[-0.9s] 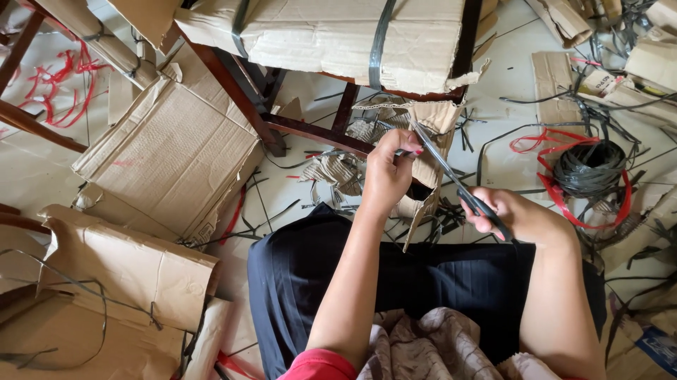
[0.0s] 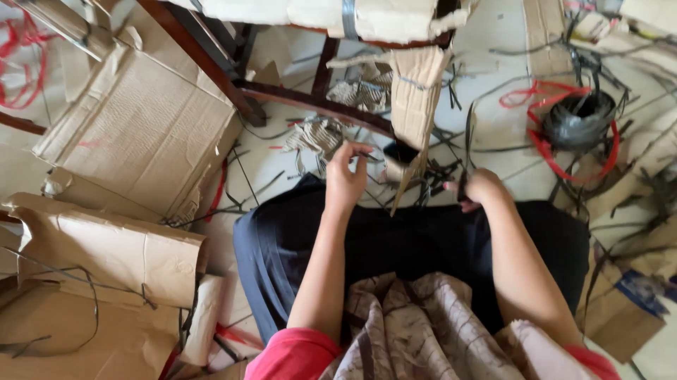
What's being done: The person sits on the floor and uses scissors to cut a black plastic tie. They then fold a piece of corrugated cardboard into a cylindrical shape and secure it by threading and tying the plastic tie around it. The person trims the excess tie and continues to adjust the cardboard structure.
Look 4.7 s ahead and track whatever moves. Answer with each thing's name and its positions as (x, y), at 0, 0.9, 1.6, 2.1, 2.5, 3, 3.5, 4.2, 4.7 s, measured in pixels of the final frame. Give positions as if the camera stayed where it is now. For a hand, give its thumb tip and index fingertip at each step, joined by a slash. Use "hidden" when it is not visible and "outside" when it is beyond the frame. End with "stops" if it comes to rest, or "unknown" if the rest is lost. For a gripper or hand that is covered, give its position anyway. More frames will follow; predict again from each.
black-handled scissors: (461, 185) (444, 175) stops
black plastic tie piece: (365, 157) (418, 205) (419, 242) (407, 215) (404, 205) (400, 202) (391, 211) (384, 221) (390, 229)
long black plastic tie strip: hidden hidden hidden (290, 129) (290, 129) (290, 129) (290, 129) (311, 120) (364, 160)
left hand: (366, 158)/(372, 152) (422, 213)/(417, 216) (434, 266)/(438, 261) (386, 195)/(405, 203) (408, 202)/(416, 198) (313, 192)/(320, 178) (267, 194)/(267, 194) (338, 143)/(341, 129) (356, 174)/(367, 171)
right hand: (447, 187)/(462, 193) (423, 172)/(417, 188) (427, 221)/(419, 217) (451, 236)/(439, 248) (424, 216)/(417, 190) (407, 208)/(396, 190) (395, 217)/(387, 206) (391, 229)/(385, 221) (389, 218)/(388, 214)

